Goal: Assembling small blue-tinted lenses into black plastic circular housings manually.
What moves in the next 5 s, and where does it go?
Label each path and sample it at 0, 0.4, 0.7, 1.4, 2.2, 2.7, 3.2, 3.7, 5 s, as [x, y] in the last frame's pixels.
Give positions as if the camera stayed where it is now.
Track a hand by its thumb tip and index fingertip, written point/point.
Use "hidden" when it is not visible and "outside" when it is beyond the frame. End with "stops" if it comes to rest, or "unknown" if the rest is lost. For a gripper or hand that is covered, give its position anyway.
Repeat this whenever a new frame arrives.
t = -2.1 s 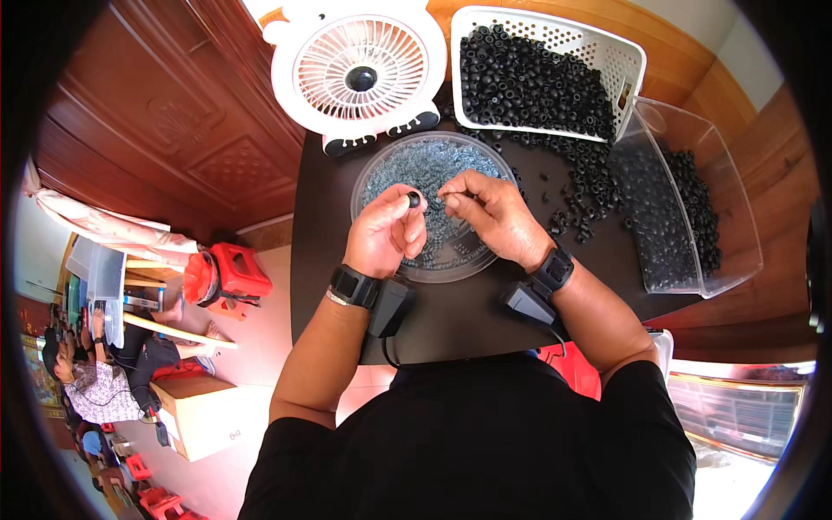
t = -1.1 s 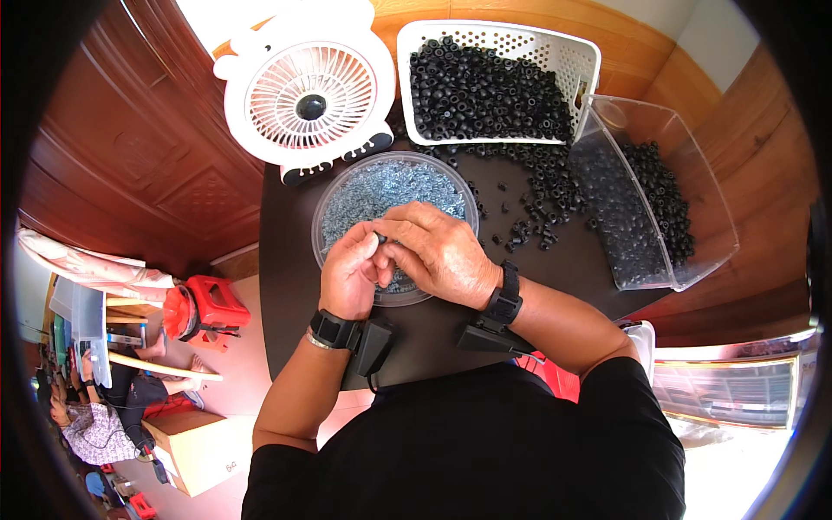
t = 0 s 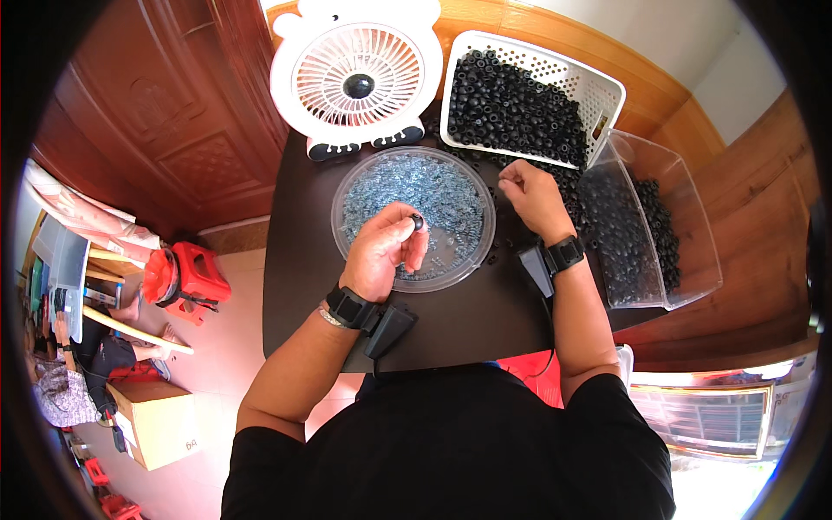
left hand: [409, 218]/[421, 226] [409, 221]/[422, 227] [413, 220]/[426, 227] [418, 226]/[427, 232] [417, 225]/[424, 228] [420, 227]/[427, 233] [419, 228]/[428, 237] [421, 231]/[426, 240] [412, 226]/[427, 228]
right hand: [504, 185]/[507, 181] [435, 221]/[432, 217] [438, 220]/[429, 213] [440, 216]/[432, 214] [450, 213]/[440, 210] [446, 219]/[438, 215] [445, 224]/[440, 219] [443, 226]/[443, 221] [427, 240]/[431, 220]

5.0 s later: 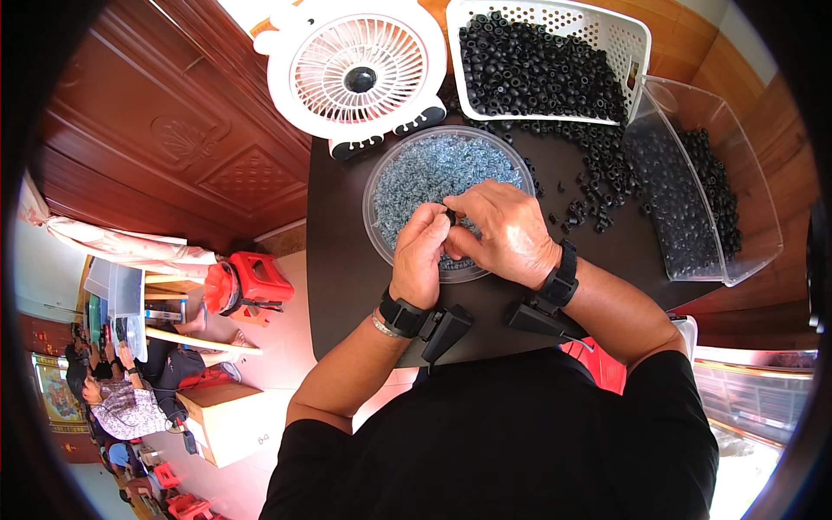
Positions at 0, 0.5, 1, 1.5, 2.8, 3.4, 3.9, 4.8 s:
black plastic circular housing: [450, 217] [451, 216] [451, 220] [453, 223] [453, 225] [456, 214] [451, 216] [475, 221]
right hand: [458, 228]/[457, 206] [458, 231]/[460, 206] [456, 234]/[455, 204] [462, 212]/[461, 210] [460, 233]/[464, 224] [455, 228]/[453, 203] [452, 232]/[449, 203] [494, 203]/[508, 213]

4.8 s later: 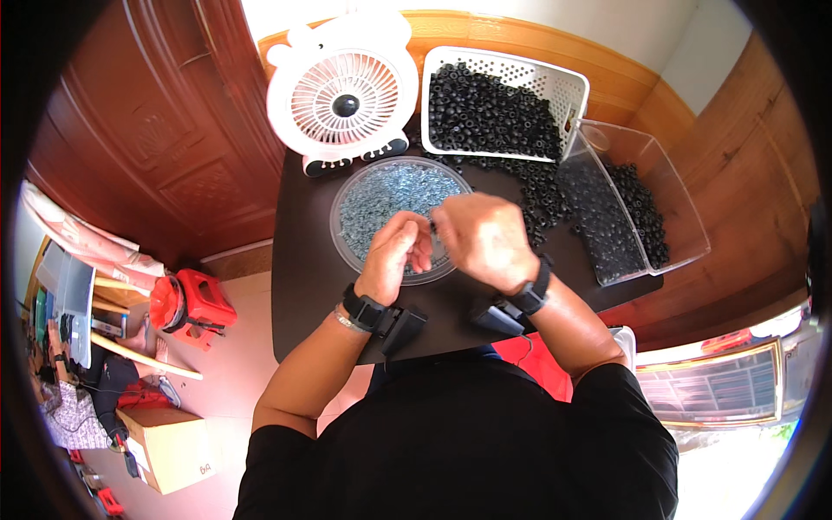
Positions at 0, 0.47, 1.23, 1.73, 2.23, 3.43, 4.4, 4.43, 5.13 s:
black plastic circular housing: hidden hidden hidden hidden [510, 187] [416, 216] [381, 206] stops
right hand: [450, 211]/[461, 221] [590, 161]/[592, 159] [525, 219]/[525, 211] [547, 173]/[545, 170] [520, 187]/[515, 186] [423, 226]/[424, 209] [428, 237]/[422, 228] [429, 235]/[424, 227] [427, 222]/[422, 214]

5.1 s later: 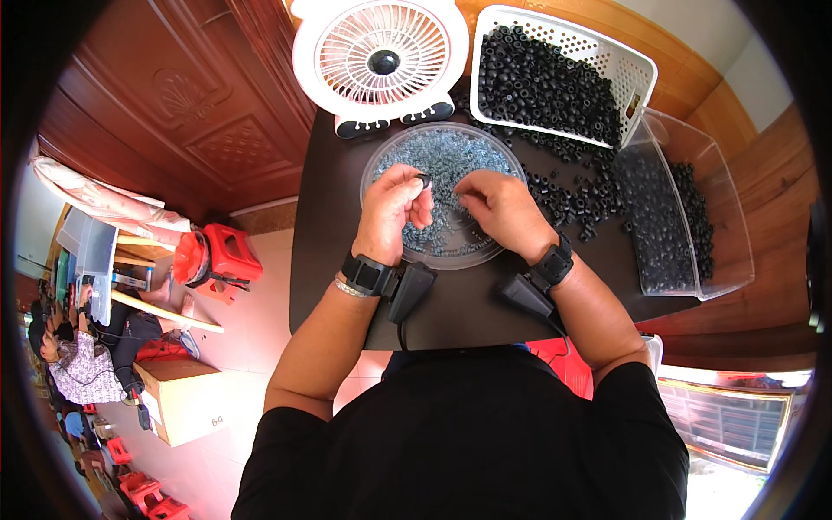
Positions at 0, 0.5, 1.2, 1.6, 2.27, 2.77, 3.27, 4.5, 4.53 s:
black plastic circular housing: [422, 181] [452, 204] [440, 196] [449, 203] [424, 181] [452, 207] [443, 191] [447, 210] [446, 210]
left hand: [416, 180]/[425, 185] [447, 205]/[456, 206] [430, 191]/[443, 199] [441, 199]/[452, 205] [411, 182]/[428, 187] [450, 209]/[456, 207] [440, 194]/[446, 191] [445, 219]/[449, 215] [447, 218]/[450, 215]
right hand: [469, 200]/[464, 190] [462, 200]/[458, 193] [466, 183]/[462, 184] [460, 191]/[459, 212] [461, 194]/[462, 198] [461, 197]/[464, 211] [472, 187]/[474, 211] [456, 203]/[464, 226] [456, 202]/[464, 226]

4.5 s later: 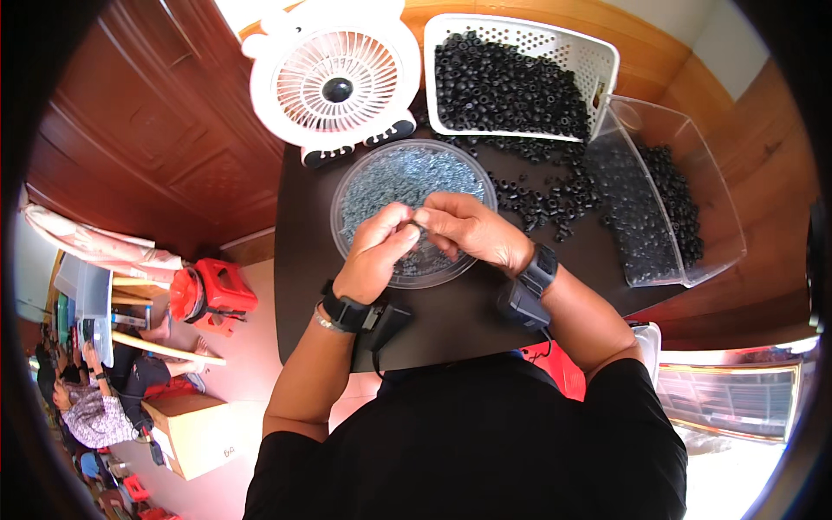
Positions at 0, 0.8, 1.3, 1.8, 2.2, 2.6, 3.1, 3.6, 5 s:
small black plastic ring insert: hidden hidden [422, 193] [420, 205] [427, 200] [425, 208] stops
left hand: [414, 232]/[419, 228] [396, 210]/[407, 215] [413, 219]/[426, 225] [400, 218]/[417, 220] [411, 223]/[421, 224] [411, 222]/[420, 222] [413, 223]/[421, 227] [414, 220]/[422, 229] [407, 219]/[428, 223]
right hand: [420, 215]/[432, 238] [524, 167]/[531, 165] [434, 188]/[429, 185] [430, 208]/[425, 201] [434, 197]/[423, 194] [438, 205]/[425, 203] [436, 210]/[427, 213] [432, 210]/[428, 213] [420, 230]/[427, 205]

